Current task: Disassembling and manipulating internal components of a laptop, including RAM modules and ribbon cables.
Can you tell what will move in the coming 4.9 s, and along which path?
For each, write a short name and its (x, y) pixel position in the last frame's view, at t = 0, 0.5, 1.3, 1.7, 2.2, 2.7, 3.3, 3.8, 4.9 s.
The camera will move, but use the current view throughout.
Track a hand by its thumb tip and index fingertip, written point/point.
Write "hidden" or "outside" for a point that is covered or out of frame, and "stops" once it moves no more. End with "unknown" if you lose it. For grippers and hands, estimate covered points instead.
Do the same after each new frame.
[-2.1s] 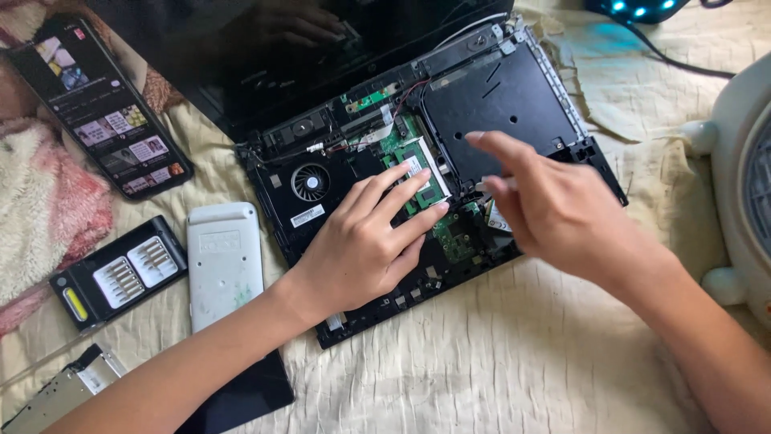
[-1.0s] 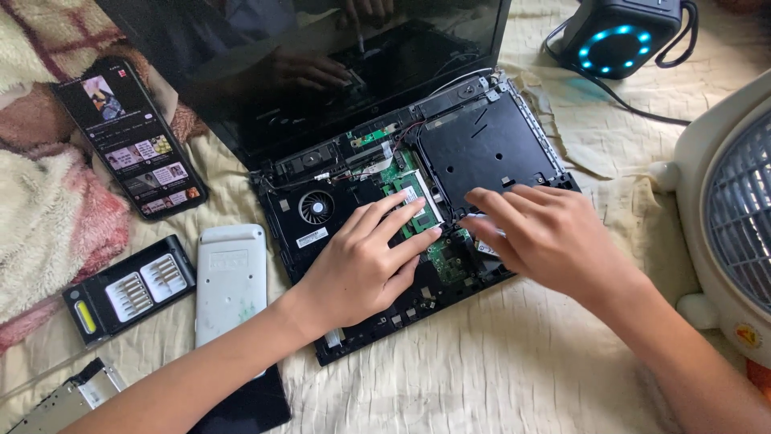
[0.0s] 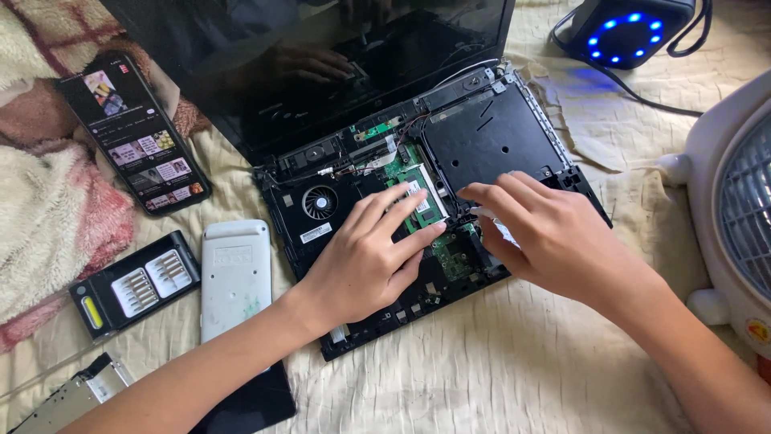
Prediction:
green RAM module with white label: (417, 197) (417, 197) (417, 197) (417, 197) (424, 197) (425, 191) (422, 196) (367, 214) hidden
white precision screwdriver: (484, 212) (495, 210) (476, 225) (477, 226) (482, 222) (486, 217) (487, 217) (482, 221) (442, 193)
left hand: (420, 249)/(440, 224) (410, 236)/(417, 196) (411, 238)/(419, 196) (411, 238)/(418, 195) (426, 238)/(423, 183) (434, 225)/(417, 166) (430, 227)/(417, 172) (370, 227)/(360, 173) (378, 223)/(391, 171)
right hand: (480, 225)/(468, 201) (473, 218)/(478, 177) (450, 231)/(454, 222) (450, 233)/(454, 224) (453, 229)/(460, 217) (457, 224)/(465, 214) (458, 221)/(466, 213) (456, 229)/(461, 220) (420, 205)/(428, 209)

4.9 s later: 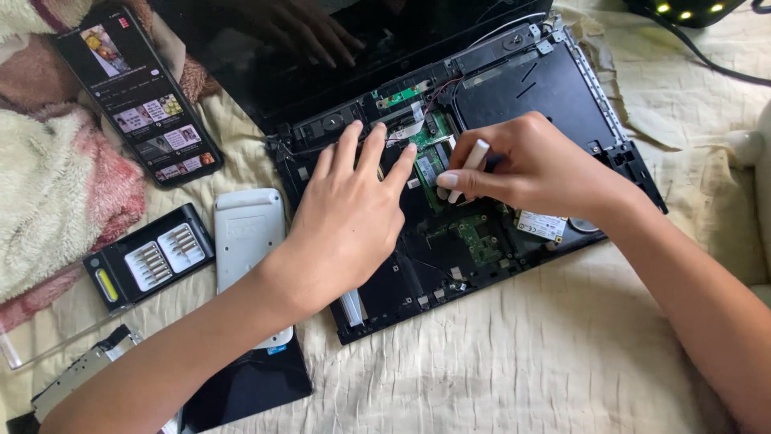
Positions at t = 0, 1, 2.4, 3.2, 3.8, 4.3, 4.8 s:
green RAM module with oval sticker: (434, 174) (434, 174) (436, 177) (435, 177) (416, 173) (370, 138) (368, 91)
white precision screwdriver: (469, 169) (498, 124) (486, 150) (486, 149) (490, 147) (491, 144) (495, 138)
left hand: (395, 200)/(411, 143) (399, 200)/(413, 146) (442, 215)/(405, 150) (444, 212)/(406, 154) (420, 200)/(380, 141) (367, 199)/(333, 85) (357, 102)/(374, 28)
right hand: (443, 182)/(452, 186) (465, 126)/(467, 135) (454, 147)/(466, 162) (454, 146)/(467, 162) (457, 142)/(472, 160) (462, 136)/(470, 155) (467, 126)/(477, 149)

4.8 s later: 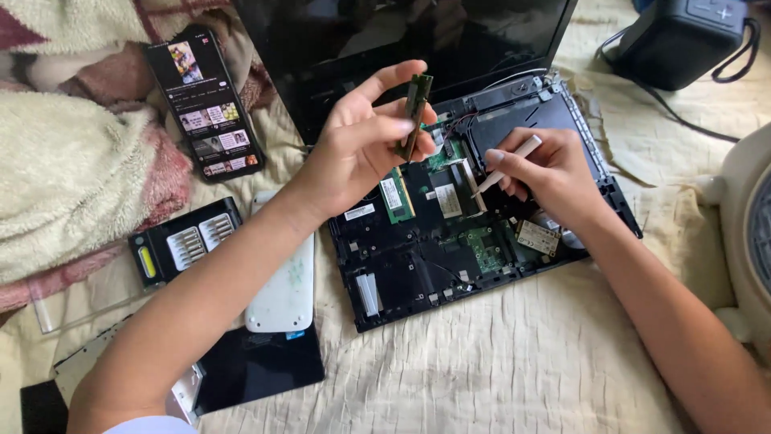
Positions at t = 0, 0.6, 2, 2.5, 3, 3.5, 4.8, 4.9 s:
green RAM module with oval sticker: (414, 117) (412, 83) (367, 38) (413, 78) (443, 183) (448, 189) stops
left hand: (406, 124)/(423, 71) (405, 82)/(408, 93) (355, 91)/outside (410, 110)/(425, 61) (442, 181)/(434, 145) (435, 180)/(442, 159) (456, 225)/(445, 164) (454, 228)/(445, 164)

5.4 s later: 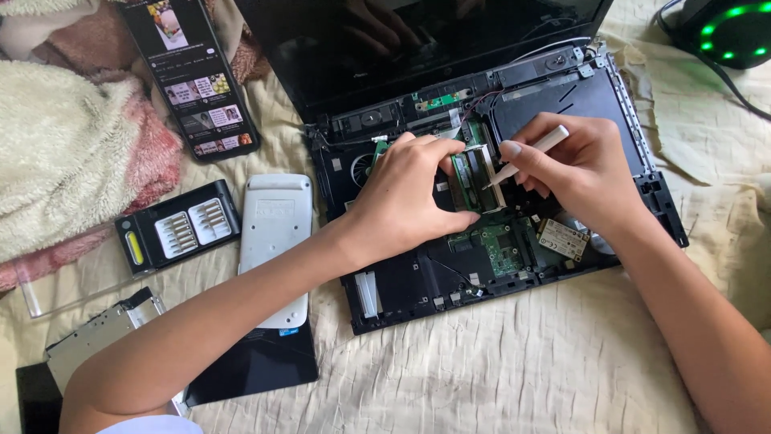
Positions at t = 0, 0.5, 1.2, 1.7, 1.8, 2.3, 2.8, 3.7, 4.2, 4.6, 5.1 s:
left hand: (478, 219)/(465, 149) (477, 227)/(464, 146) (482, 218)/(475, 150) (472, 223)/(470, 169) (468, 220)/(468, 173) (469, 220)/(468, 178) (472, 220)/(469, 181) (467, 251)/(459, 194) (451, 246)/(457, 260) (449, 257)/(474, 241) (461, 246)/(435, 276)
right hand: (503, 147)/(510, 162) (504, 146)/(509, 161) (504, 147)/(509, 162) (503, 147)/(508, 162) (503, 147)/(508, 162) (503, 148)/(509, 164) (502, 149)/(508, 166) (506, 145)/(512, 163) (352, 156)/(264, 153) (245, 150)/(182, 151) (257, 123)/(170, 117)

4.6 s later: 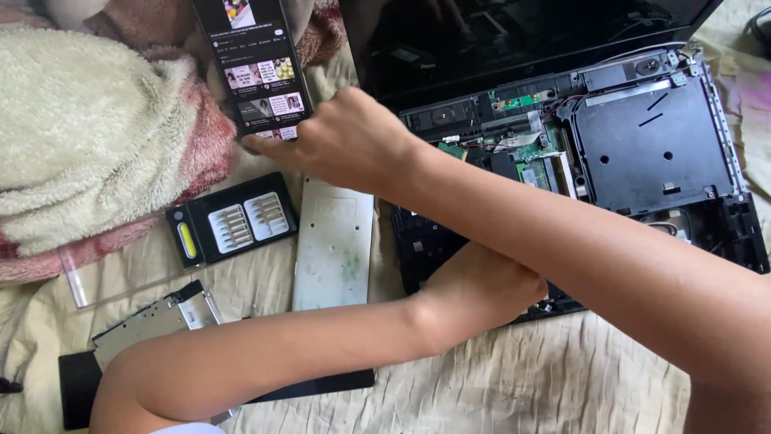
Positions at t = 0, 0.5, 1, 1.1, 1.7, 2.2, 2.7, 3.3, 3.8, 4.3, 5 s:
green RAM module with white label: (452, 152) (452, 152) (452, 152) (452, 152) (452, 152) (452, 152) (452, 152) (452, 152) (452, 152) (457, 176) (519, 175)
white precision screwdriver: hidden hidden (673, 126) (654, 137) (629, 143) (627, 143) (629, 142) (627, 147) (628, 146) (625, 148) (626, 142)
left hand: (517, 261)/(543, 245) (530, 251)/(501, 281) (550, 248)/(542, 200) (549, 246)/(544, 201) unknown
right hand: (306, 137)/(245, 135) (341, 112)/(252, 102) (632, 115)/(625, 126) (621, 119)/(622, 132) (608, 128)/(601, 126) (607, 128)/(600, 125) (605, 127)/(599, 125) (600, 131)/(598, 127) (598, 132)/(601, 129) (601, 131)/(602, 130) (602, 129)/(596, 126)

